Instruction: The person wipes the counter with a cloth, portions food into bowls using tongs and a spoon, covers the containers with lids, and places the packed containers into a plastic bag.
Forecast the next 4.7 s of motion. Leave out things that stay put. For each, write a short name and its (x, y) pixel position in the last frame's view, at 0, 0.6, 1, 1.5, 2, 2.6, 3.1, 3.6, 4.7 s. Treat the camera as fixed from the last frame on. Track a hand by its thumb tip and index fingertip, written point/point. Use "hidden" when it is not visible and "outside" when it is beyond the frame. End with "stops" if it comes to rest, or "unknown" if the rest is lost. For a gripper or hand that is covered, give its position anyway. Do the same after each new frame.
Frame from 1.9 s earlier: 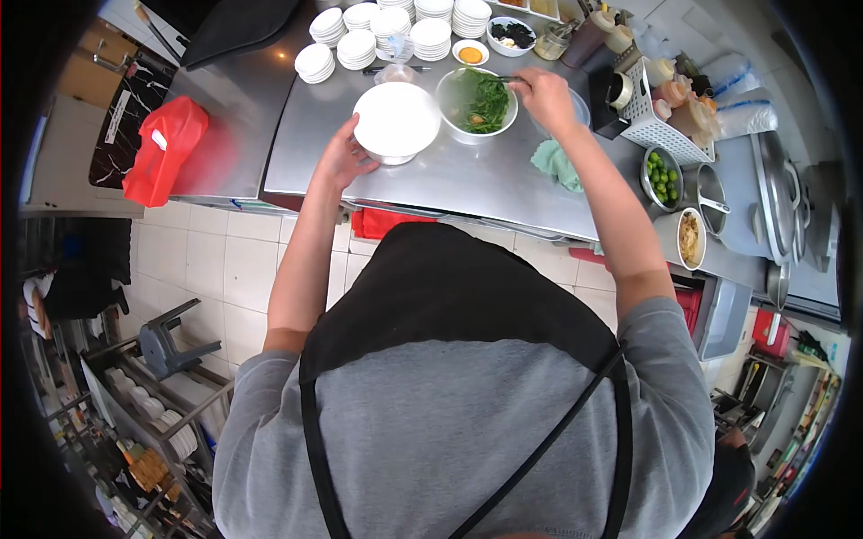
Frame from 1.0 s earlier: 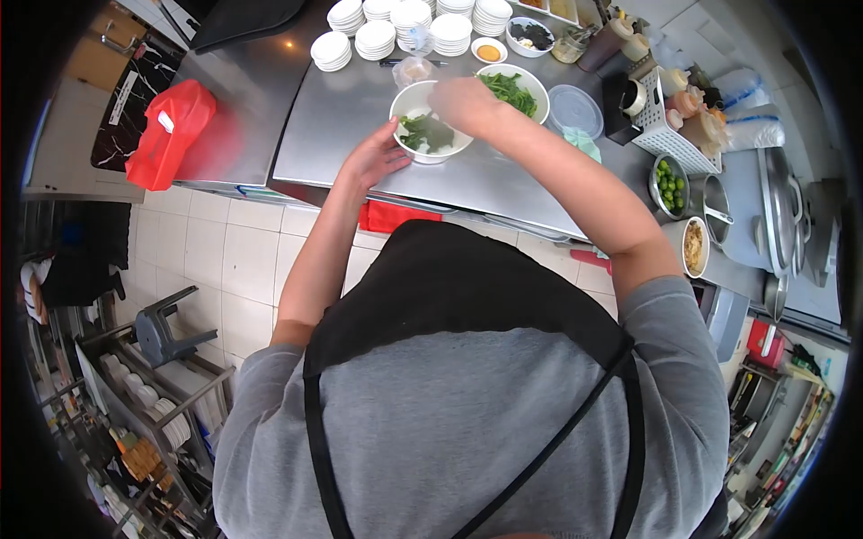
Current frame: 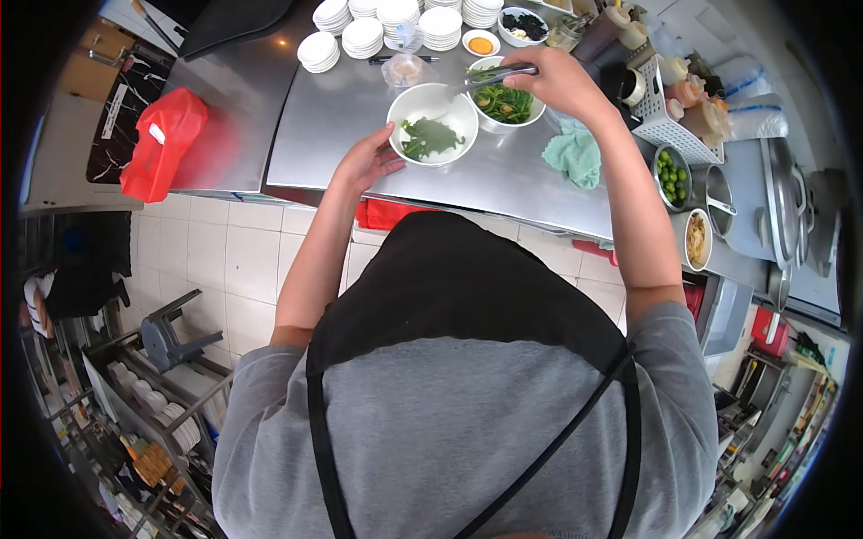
metal tongs: (491, 77) (474, 112) (520, 101) (529, 94) (554, 64) (462, 126) (472, 119) (504, 90) (528, 79)
white paper bowl: (433, 125) (440, 127) (441, 130) (443, 132) (442, 133) (441, 141) stops
left hand: (390, 123)/(402, 131) (399, 125)/(408, 132) (401, 126)/(409, 133) (402, 126)/(409, 133) (401, 127)/(407, 134) (391, 67)/(376, 45) (391, 46)/(387, 50) (406, 98)/(401, 94) (386, 107)/(388, 108)
right hand: (511, 80)/(511, 66) (513, 110)/(513, 97) (531, 109)/(532, 106) (533, 99)/(533, 92) (568, 69)/(570, 60) (483, 126)/(483, 118) (501, 123)/(496, 109) (517, 97)/(516, 92) (534, 87)/(530, 79)

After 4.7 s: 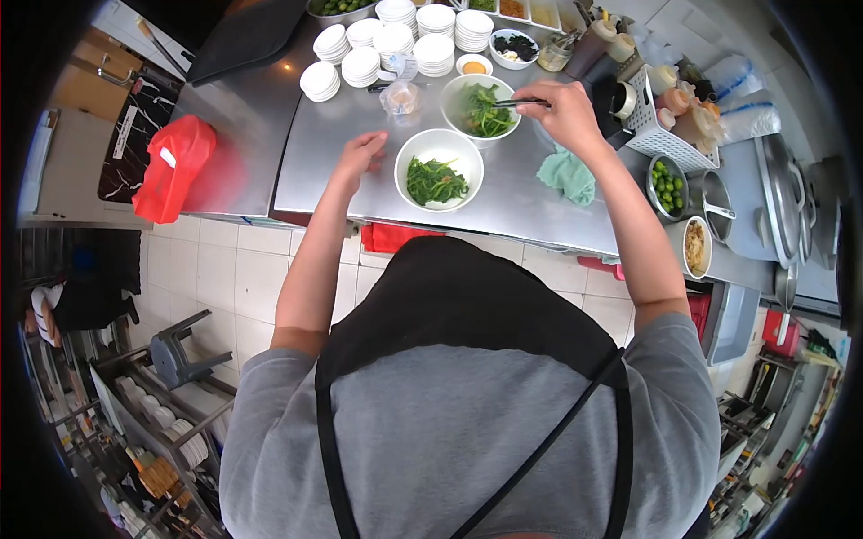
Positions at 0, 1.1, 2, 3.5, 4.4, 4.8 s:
metal tongs: (515, 102) (442, 160) (447, 164) (452, 161) (486, 96) (487, 100)
red plastic bag: (174, 167) (175, 173) (151, 177) (157, 177) (158, 178) (170, 169)
left hand: (385, 135)/(387, 136) (167, 163)/(163, 159) (167, 143)/(169, 142) (247, 110)/(245, 101) (177, 164)/(179, 164) (175, 165)/(177, 169)
right hand: (521, 109)/(516, 101) (463, 170)/(460, 148) (465, 179)/(461, 155) (481, 171)/(481, 152) (496, 109)/(505, 103) (496, 113)/(504, 102)

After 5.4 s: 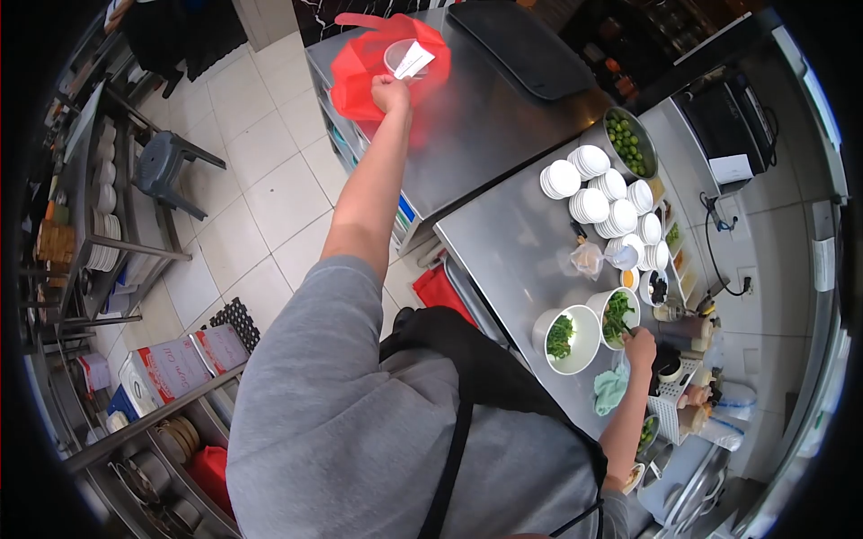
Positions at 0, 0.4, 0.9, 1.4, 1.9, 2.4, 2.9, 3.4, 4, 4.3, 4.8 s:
metal tongs: (628, 325) (630, 327) (633, 331) (631, 331) (627, 340) (621, 337) (637, 342) (662, 356) (619, 361) (611, 367) (653, 320)
white paper bowl with broth: (616, 317) (616, 317) (616, 317) (621, 332) (629, 342) (639, 350) (652, 360) stops
left hand: (409, 78)/(393, 83) (412, 82)/(399, 83) (531, 166)/(522, 156) (612, 308)/(611, 304) (612, 315)/(615, 315) (616, 316)/(617, 314) (596, 301)/(593, 280) (573, 332)/(577, 319) (577, 331)/(580, 316) (576, 332)/(581, 316) (620, 304)/(616, 295)
right hand: (626, 337)/(634, 332) (627, 339)/(635, 334) (628, 346)/(633, 346) (631, 337)/(636, 338) (624, 355)/(627, 349) (619, 346)/(622, 343) (638, 350)/(639, 345) (662, 362)/(665, 355) (628, 373)/(629, 366) (625, 376)/(624, 371) (646, 334)/(646, 333)

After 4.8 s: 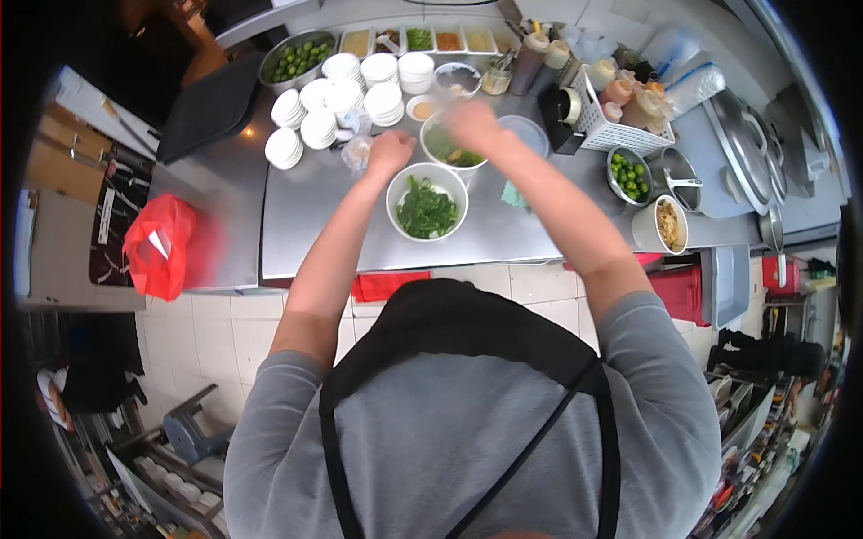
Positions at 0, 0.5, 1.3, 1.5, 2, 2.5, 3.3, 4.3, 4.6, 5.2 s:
metal tongs: (446, 112) hidden hidden hidden (475, 132) (500, 123) (440, 190) (474, 147) (482, 136) (467, 138)
white paper bowl with broth: (454, 141) (477, 150) (470, 143) (468, 142) (459, 140) stops
left hand: (411, 142)/(406, 141) (425, 135)/(430, 136) (423, 135)/(429, 135) (423, 135)/(429, 134) (415, 128)/(412, 127) (374, 159)/(371, 152) (390, 209)/(390, 198) (424, 142)/(422, 138) (424, 143)/(429, 136) (423, 144)/(430, 137)
right hand: (458, 127)/(459, 126) (467, 138)/(469, 133) (465, 158)/(467, 155) (471, 154)/(474, 151) (487, 143)/(490, 138) (509, 130)/(506, 121) (457, 193)/(453, 187) (468, 128)/(474, 124) (487, 133)/(487, 130) (481, 139)/(479, 132)

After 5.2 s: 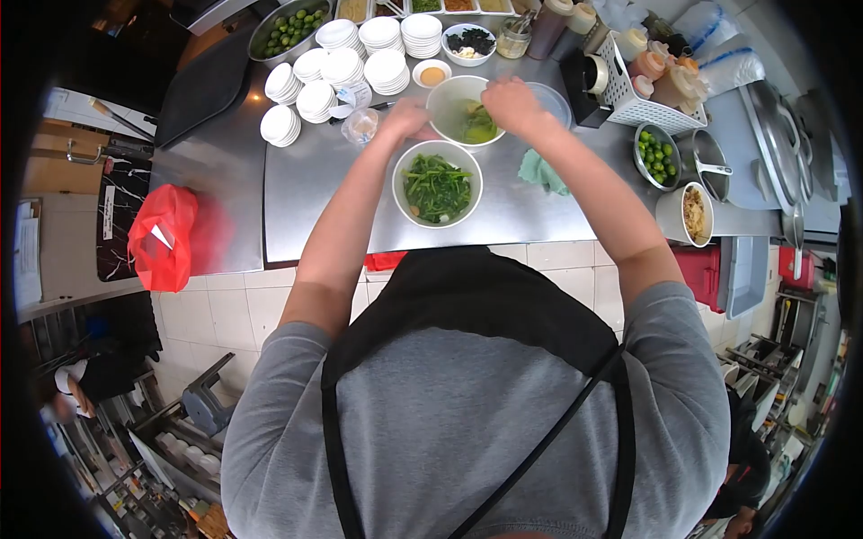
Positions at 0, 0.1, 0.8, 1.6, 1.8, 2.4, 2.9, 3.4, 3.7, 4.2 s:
metal tongs: (480, 109) (473, 111) (481, 113) (515, 75) (514, 88) (457, 166) (459, 160) (458, 173) (486, 91) (471, 88)
left hand: (430, 116)/(438, 107) (431, 116)/(438, 107) (428, 100)/(438, 105) (392, 147)/(394, 138) (369, 173)/(372, 163) unknown
right hand: (495, 111)/(494, 103) (487, 114)/(485, 106) (482, 118)/(479, 109) (517, 79)/(516, 68) (516, 95)/(518, 84) (482, 169)/(476, 161) (484, 163)/(472, 150) (481, 178)/(475, 171) (510, 96)/(499, 83) (475, 91)/(474, 87)

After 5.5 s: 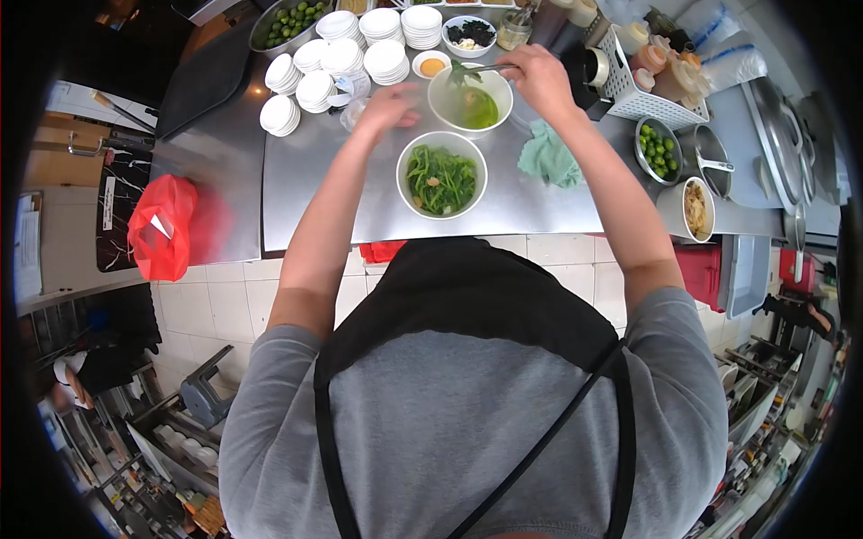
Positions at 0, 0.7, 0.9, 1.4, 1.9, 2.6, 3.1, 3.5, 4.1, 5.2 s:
metal tongs: (491, 67) (492, 141) (494, 92) (487, 92) (488, 106) (487, 102) (479, 154) (479, 173) (485, 88) (480, 66)
left hand: (416, 100)/(417, 88) (387, 120)/(390, 111) (387, 125)/(392, 117) (375, 138)/(378, 130) (378, 144)/(381, 136) (362, 169)/(366, 161) (348, 186)/(352, 178) (352, 183)/(355, 176) (334, 188)/(342, 184) (334, 186)/(343, 185)
right hand: (508, 73)/(505, 62) (522, 132)/(506, 113) (520, 92)/(516, 87) (514, 86)/(507, 79) (500, 103)/(498, 98) (501, 97)/(500, 91) (507, 153)/(493, 136) (502, 172)/(489, 152) (500, 81)/(499, 78) (510, 62)/(502, 58)

